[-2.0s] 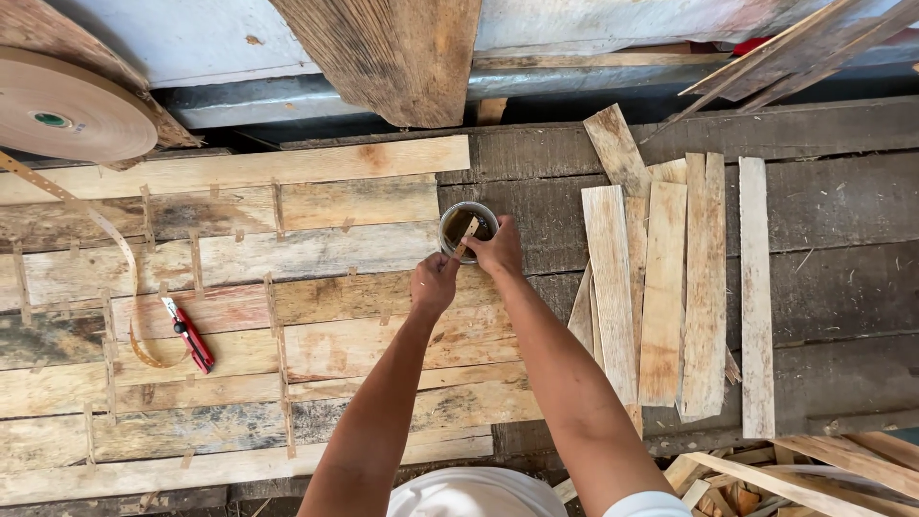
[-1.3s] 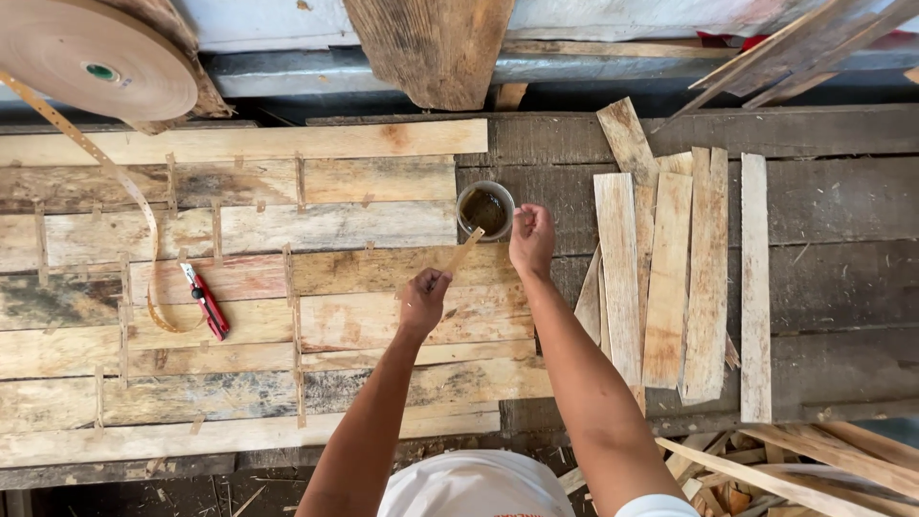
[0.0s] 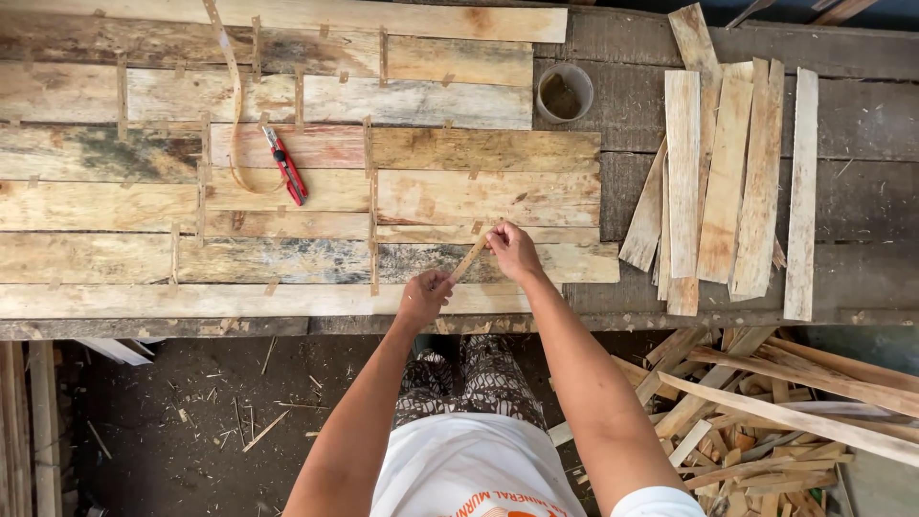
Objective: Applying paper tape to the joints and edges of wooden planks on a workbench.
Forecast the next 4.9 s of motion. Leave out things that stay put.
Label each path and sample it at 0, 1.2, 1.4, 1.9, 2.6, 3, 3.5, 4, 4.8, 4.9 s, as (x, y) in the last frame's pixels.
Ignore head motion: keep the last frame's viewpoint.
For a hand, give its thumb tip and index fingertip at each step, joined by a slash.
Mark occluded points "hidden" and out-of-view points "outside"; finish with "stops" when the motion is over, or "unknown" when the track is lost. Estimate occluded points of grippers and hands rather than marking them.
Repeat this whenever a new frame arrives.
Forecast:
strip of brown paper tape: (467, 260) (451, 273) (465, 273) (515, 271) (525, 264) (525, 265) (524, 264) (525, 261) hidden hidden
left hand: (452, 278)/(450, 284) (441, 292)/(437, 298) (453, 290)/(450, 297) (505, 286)/(499, 293) (513, 283)/(509, 289) (513, 282)/(509, 288) (513, 283)/(510, 289) (518, 280)/(510, 287) (568, 294)/(558, 294) (570, 293)/(561, 294)
right hand: (487, 234)/(489, 238) (465, 247)/(469, 248) (484, 245)/(488, 246) (539, 241)/(542, 240) (545, 235)/(548, 234) (543, 234)/(550, 230) (538, 230)/(552, 230) (557, 211)/(556, 224) (533, 238)/(557, 226) (533, 240)/(556, 227)

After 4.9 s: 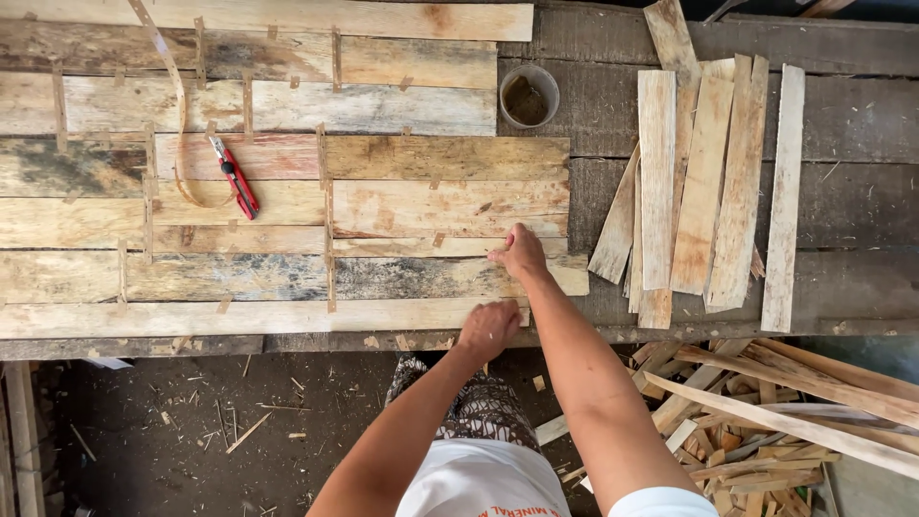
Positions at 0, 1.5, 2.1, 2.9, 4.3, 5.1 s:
strip of brown paper tape: hidden (429, 284) (426, 274) (427, 280) (377, 276) (376, 276)
left hand: (519, 317)/(510, 317) (428, 269)/(426, 265) (425, 267)/(423, 258) (425, 272)/(424, 260) (371, 281)/(375, 294) (370, 283)/(375, 292)
right hand: (487, 257)/(511, 244) (490, 209)/(499, 195) (486, 207)/(496, 187) (484, 212)/(501, 189) (385, 255)/(398, 254) (383, 255)/(400, 254)

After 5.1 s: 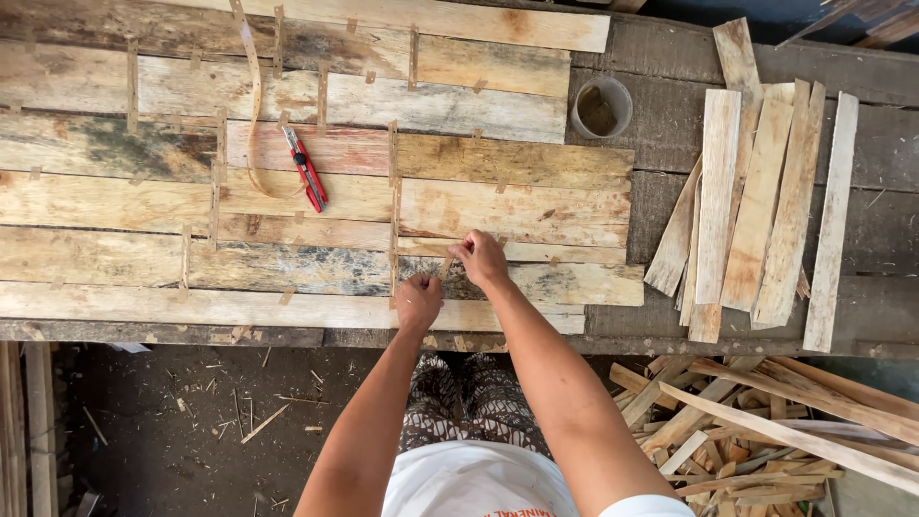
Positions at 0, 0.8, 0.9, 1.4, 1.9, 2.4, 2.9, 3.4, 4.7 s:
strip of brown paper tape: (441, 271) (443, 270) hidden hidden hidden hidden hidden (418, 336) (415, 315)
left hand: (436, 278)/(439, 287) (448, 278)/(444, 281) (457, 283)/(452, 287) (428, 267)/(424, 261) (427, 271)/(422, 255) (425, 267)/(421, 268) (432, 302)/(427, 302) (424, 291)/(420, 293) (414, 280)/(412, 285)
right hand: (449, 251)/(466, 251) (439, 258)/(463, 244) (438, 259)/(463, 244) (443, 250)/(467, 248) (445, 247)/(469, 247) (442, 255)/(468, 243) (440, 259)/(467, 244) (436, 260)/(460, 244) (415, 215)/(423, 184)

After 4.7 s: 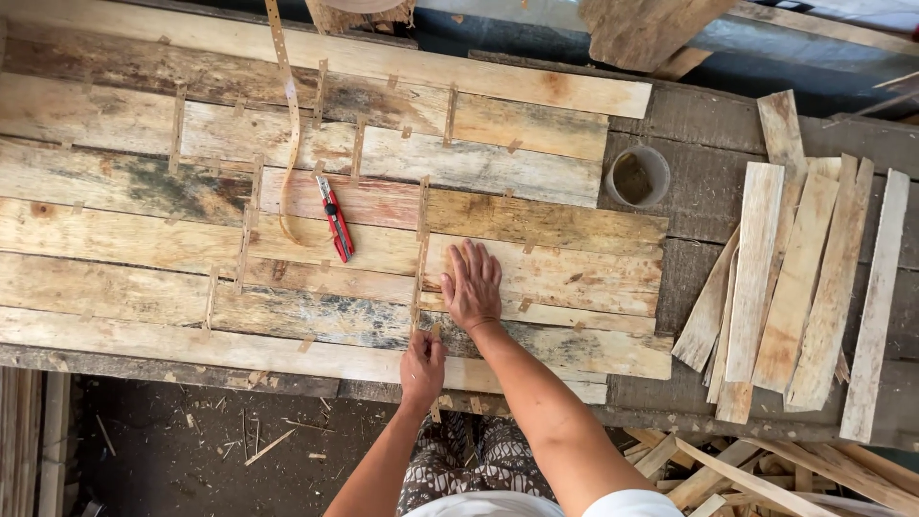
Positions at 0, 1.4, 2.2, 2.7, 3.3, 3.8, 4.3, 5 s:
strip of brown paper tape: (435, 376) (440, 385) (455, 362) (506, 304) (515, 285) hidden hidden (455, 290)
clear plastic cup with a dark sponge: (638, 177) (638, 177) (638, 177) (638, 177) (632, 186) (574, 225) (513, 277) (504, 272)
left hand: (437, 341)/(435, 345) (437, 341)/(435, 347) (449, 313)/(448, 316) (502, 263)/(498, 265) (510, 249)/(506, 246) (474, 254)/(468, 247) (439, 283)/(420, 256) (514, 303)/(493, 323)
right hand: (444, 276)/(455, 246) (445, 287)/(455, 254) (477, 279)/(488, 266) (607, 227)/(599, 228) (625, 207)/(612, 206) (572, 240)/(565, 237) (517, 283)/(517, 271) (565, 321)/(561, 325)

